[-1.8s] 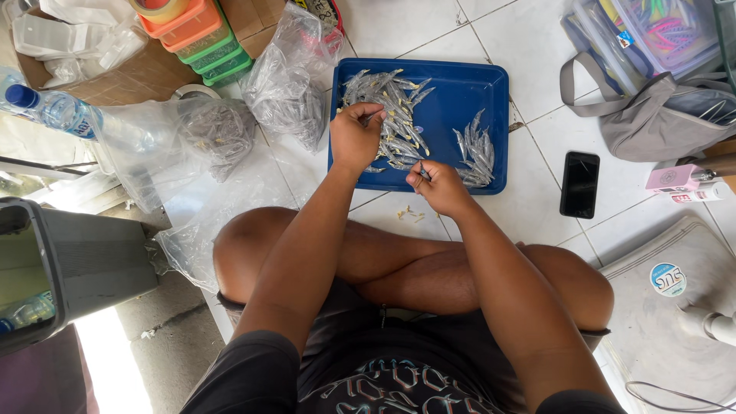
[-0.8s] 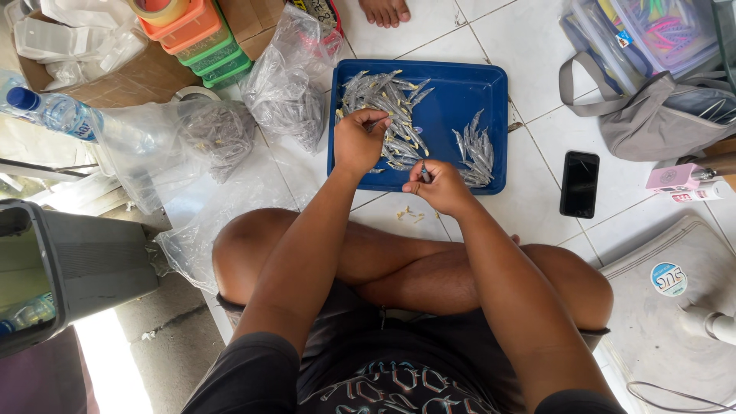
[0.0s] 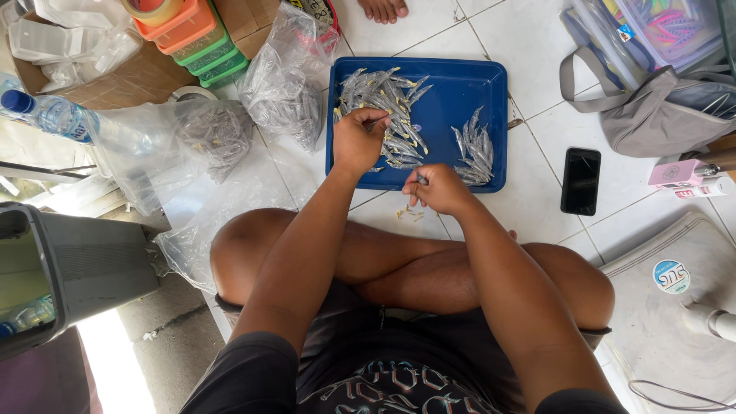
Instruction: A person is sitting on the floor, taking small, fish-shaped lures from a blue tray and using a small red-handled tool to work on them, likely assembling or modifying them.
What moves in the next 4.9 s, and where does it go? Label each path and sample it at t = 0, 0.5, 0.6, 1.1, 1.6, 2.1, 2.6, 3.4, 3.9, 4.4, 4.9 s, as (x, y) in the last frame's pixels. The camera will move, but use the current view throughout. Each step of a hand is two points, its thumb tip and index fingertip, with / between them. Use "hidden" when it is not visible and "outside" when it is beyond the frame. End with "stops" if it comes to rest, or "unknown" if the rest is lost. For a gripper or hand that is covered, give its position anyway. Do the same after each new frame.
small red-handled craft knife: (421, 181) (413, 198) (417, 192) (432, 152) hidden hidden hidden (477, 139) (458, 138) (433, 138) (447, 143)
silver fish-shaped lure: hidden hidden hidden hidden hidden hidden hidden (371, 119) (415, 143) (418, 139) (413, 124)
left hand: (387, 119)/(388, 115) (387, 128)/(391, 126) (387, 132)/(390, 130) (406, 148)/(407, 147) (333, 123)/(337, 125) (345, 129)/(349, 126) (343, 139)/(346, 133) (379, 124)/(379, 127) (420, 146)/(418, 132) (423, 139)/(420, 130) (417, 124)/(410, 114)
right hand: (404, 190)/(407, 191) (408, 213)/(403, 212) (404, 206)/(406, 204) (418, 161)/(426, 153) (516, 183)/(515, 199) (512, 160)/(509, 156) (516, 168)/(520, 164) (466, 147)/(473, 142) (438, 152)/(431, 134) (440, 138)/(433, 124) (442, 141)/(440, 133)

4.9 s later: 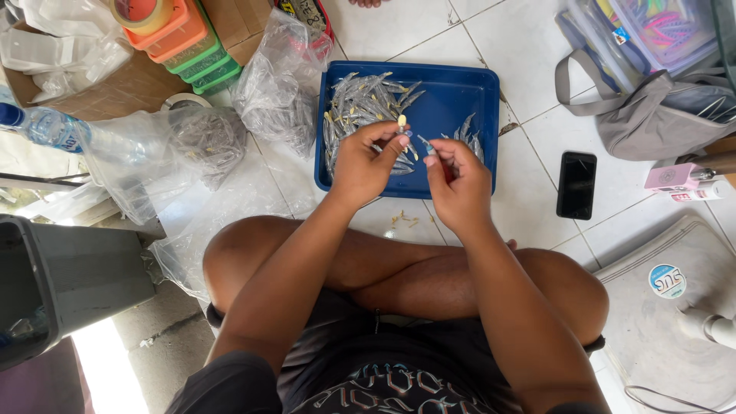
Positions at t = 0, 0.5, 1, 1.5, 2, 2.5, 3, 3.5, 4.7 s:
small red-handled craft knife: (437, 155) (444, 205) (446, 208) (444, 199) (441, 221) (483, 217) (487, 205) (478, 203) (490, 208)
silver fish-shaped lure: (404, 136) (406, 188) (409, 190) (408, 187) (417, 214) (412, 216) (427, 233) (427, 210) (417, 203)
left hand: (407, 136)/(400, 125) (414, 191)/(407, 176) (420, 194)/(412, 177) (405, 188)/(414, 180) (403, 197)/(431, 210) (415, 204)/(428, 211) (429, 216)/(444, 211) (424, 205)/(433, 203) (409, 203)/(422, 194)
right hand: (432, 154)/(430, 145) (435, 198)/(428, 182) (436, 198)/(429, 184) (445, 194)/(434, 180) (446, 212)/(432, 219) (464, 220)/(466, 233) (444, 200)/(448, 199) (445, 208)/(444, 215) (443, 197)/(450, 204)

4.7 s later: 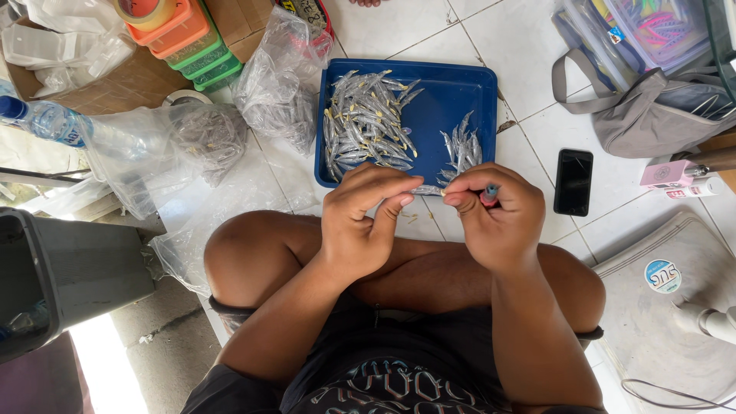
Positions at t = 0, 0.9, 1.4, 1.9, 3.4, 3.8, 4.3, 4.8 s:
small red-handled craft knife: (490, 195) (524, 178) (494, 177) (466, 171) (495, 169) (496, 196) (499, 149) (486, 142)
silver fish-shaped lure: (419, 190) (410, 187) (409, 189) (405, 189) (403, 186) (403, 187) (473, 162) hidden
left hand: (410, 190)/(423, 181) (419, 195)/(415, 178) (415, 195)/(415, 178) (413, 197)/(410, 180) (408, 193)/(403, 178) (421, 192)/(414, 179) (368, 97)/(366, 92) (357, 164)/(360, 166)
right hand: (444, 185)/(451, 192) (490, 163)/(486, 166) (466, 167)/(458, 159) (437, 165)/(437, 177) (454, 170)/(453, 143) (434, 182)/(438, 173) (485, 161)/(482, 162) (477, 153)/(479, 144)

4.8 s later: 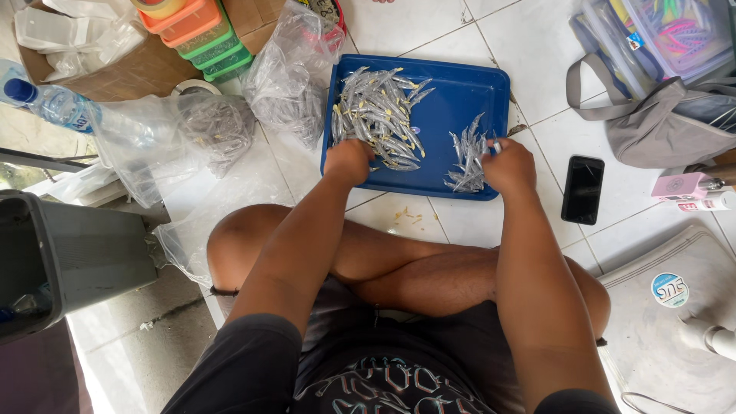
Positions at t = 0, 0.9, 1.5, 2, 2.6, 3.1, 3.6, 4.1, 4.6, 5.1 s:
small red-handled craft knife: (496, 146) (456, 154) (465, 159) (464, 158) (467, 156) (484, 144) (452, 161) (471, 146) (480, 155) (450, 172)
silver fish-shaped lure: hidden (422, 137) (429, 142) (430, 144) (426, 137) (421, 141) (421, 149) (420, 145) (436, 160) (424, 143)
left hand: (364, 162)/(367, 164) (421, 141)/(422, 126) (431, 145)/(433, 133) (433, 147)/(435, 133) (421, 139)/(431, 131) (405, 128)/(429, 136) (416, 143)/(424, 143) (414, 132)/(433, 138) (442, 163)/(443, 146) (426, 131)/(430, 132)
right hand: (486, 157)/(488, 147) (445, 149)/(442, 137) (448, 139)/(446, 152) (447, 139)/(445, 148) (451, 138)/(450, 149) (464, 133)/(457, 137) (443, 152)/(435, 150) (452, 147)/(443, 148) (452, 138)/(454, 142) (443, 149)/(432, 149)

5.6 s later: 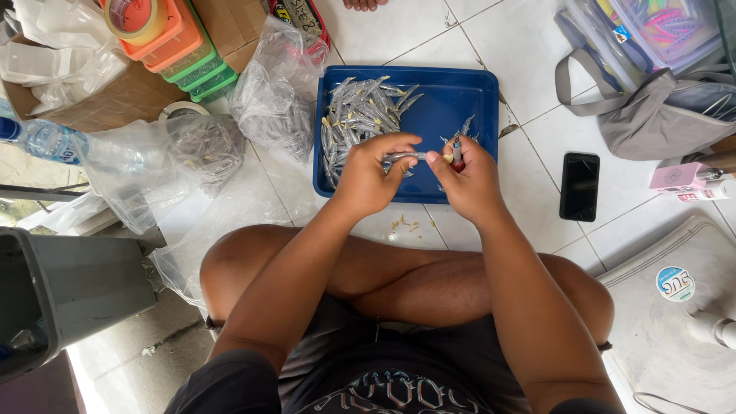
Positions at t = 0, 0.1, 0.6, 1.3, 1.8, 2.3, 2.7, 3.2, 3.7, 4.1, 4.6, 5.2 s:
small red-handled craft knife: (458, 158) (461, 155) (503, 142) (464, 152) (416, 202) (427, 171) (461, 146) (475, 164) (452, 147) (447, 145) (468, 158) (465, 164)
silver fish-shaped lure: (405, 155) (405, 152) (399, 137) (396, 136) (385, 129) (389, 134) (415, 141) hidden hidden hidden hidden hidden
silver fish-shaped lure: hidden hidden hidden hidden hidden hidden hidden hidden hidden (408, 139) (409, 168) (423, 146)
left hand: (414, 156)/(420, 140) (412, 156)/(413, 145) (404, 140)/(401, 125) (402, 142)/(397, 124) (391, 134)/(387, 116) (394, 139)/(391, 121) (400, 143)/(403, 134) (355, 175)/(356, 177) (371, 168)/(374, 169) (414, 141)/(410, 131) (405, 151)/(426, 150) (431, 155)/(423, 139)
right hand: (431, 155)/(444, 167) (437, 148)/(448, 160) (478, 133)/(482, 133) (450, 144)/(448, 174) (413, 216)/(414, 214) (409, 180)/(408, 169) (433, 148)/(435, 141) (478, 170)/(478, 166) (452, 152)/(449, 146) (442, 143)/(441, 131) (469, 153)/(465, 139) (454, 155)/(453, 139)

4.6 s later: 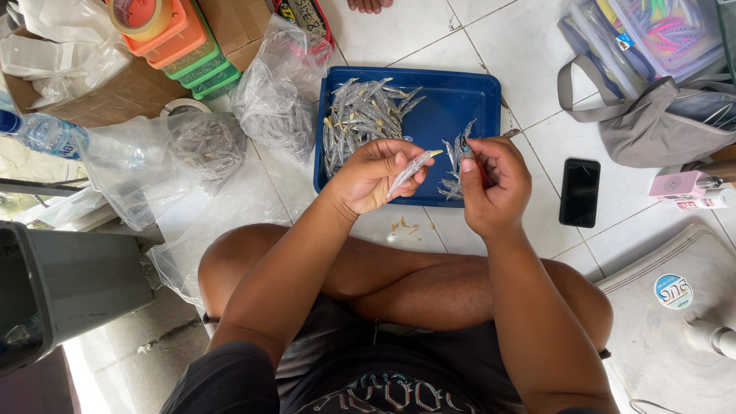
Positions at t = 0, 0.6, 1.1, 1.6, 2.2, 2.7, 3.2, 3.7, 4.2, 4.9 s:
small red-handled craft knife: (471, 161) (468, 167) (465, 172) (463, 172) (465, 155) (492, 177) (477, 180) (490, 180) (470, 175) (472, 179)
silver fish-shaped lure: (412, 170) (426, 149) (428, 152) (426, 155) (426, 151) (426, 160) (432, 176) (426, 175) (424, 169) (424, 157)
left hand: (408, 153)/(429, 152) (434, 158)/(426, 141) (437, 164)/(428, 146) (440, 165)/(430, 151) (420, 146)/(434, 143) (424, 151)/(433, 161) (432, 164)/(435, 177) (429, 163)/(441, 169) (438, 159)/(441, 155) (422, 149)/(424, 154)
right hand: (473, 157)/(469, 143) (457, 158)/(457, 143) (452, 160)/(453, 146) (451, 162)/(450, 148) (467, 150)/(460, 139) (459, 160)/(458, 153) (449, 165)/(446, 178) (448, 169)/(449, 158) (449, 170)/(445, 171) (458, 173)/(454, 169)

